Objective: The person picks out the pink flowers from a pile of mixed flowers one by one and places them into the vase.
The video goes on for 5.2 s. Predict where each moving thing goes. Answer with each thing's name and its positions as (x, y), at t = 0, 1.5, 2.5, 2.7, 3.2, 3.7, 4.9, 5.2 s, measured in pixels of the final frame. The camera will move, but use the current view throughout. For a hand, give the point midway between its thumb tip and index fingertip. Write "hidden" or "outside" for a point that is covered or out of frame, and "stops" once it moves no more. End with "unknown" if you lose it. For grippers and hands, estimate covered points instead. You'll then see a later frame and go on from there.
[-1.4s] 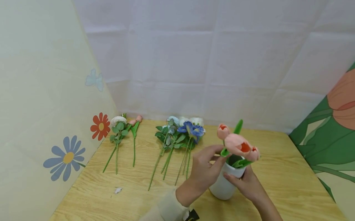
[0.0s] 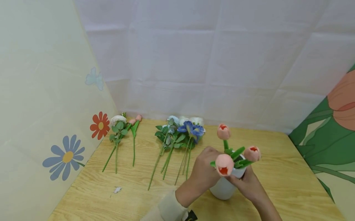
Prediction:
pink tulip: (225, 165) (217, 151) (216, 145) stops
left hand: (237, 162) (237, 157) (233, 154) (227, 154) (207, 148) (189, 144) (159, 139) (154, 139)

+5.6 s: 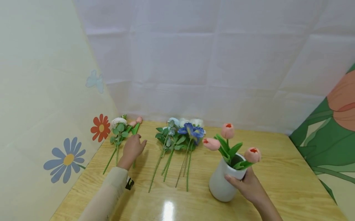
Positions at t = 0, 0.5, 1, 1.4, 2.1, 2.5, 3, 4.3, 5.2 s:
left hand: (150, 140) (146, 140) (145, 142) (145, 143) (142, 142) (142, 142) (140, 142) (142, 139) (147, 137)

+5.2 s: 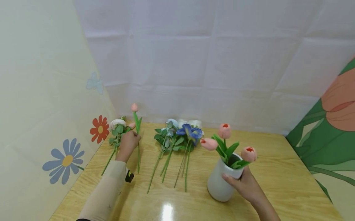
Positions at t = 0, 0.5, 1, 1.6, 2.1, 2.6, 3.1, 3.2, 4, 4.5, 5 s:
pink tulip: (138, 130) (142, 129) (145, 129) (149, 130) (155, 130) (160, 132) (164, 134) (165, 134) (176, 136) (182, 137) (186, 136)
left hand: (146, 138) (149, 135) (152, 135) (158, 136) (163, 137) (168, 139) (174, 141) (175, 141) (188, 145) (193, 145) (199, 144)

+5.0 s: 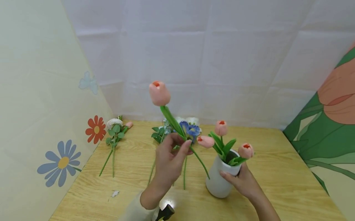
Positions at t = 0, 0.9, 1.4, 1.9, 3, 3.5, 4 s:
pink tulip: (183, 134) (190, 132) (194, 133) (196, 135) (216, 149) (230, 154) (234, 152)
left hand: (196, 142) (206, 138) (211, 138) (215, 141) (226, 153) (230, 155) (232, 155)

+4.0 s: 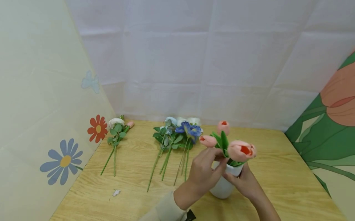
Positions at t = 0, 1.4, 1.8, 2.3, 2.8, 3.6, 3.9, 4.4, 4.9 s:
pink tulip: (236, 152) (235, 164) (235, 153) (232, 159) stops
left hand: (234, 156) (233, 161) (234, 161) (232, 161) (223, 162) (192, 153) (178, 151) (157, 146) (141, 144)

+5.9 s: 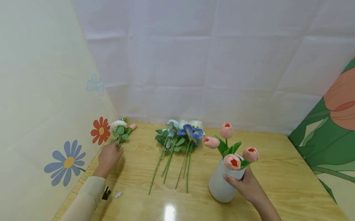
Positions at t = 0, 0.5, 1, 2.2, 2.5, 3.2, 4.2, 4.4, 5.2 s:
white rose with leafy stem: (119, 136) (118, 136) (116, 137) (112, 138) stops
left hand: (127, 148) (124, 151) (122, 153) (116, 152) (119, 155) (123, 153) (126, 148) (126, 148) (128, 147)

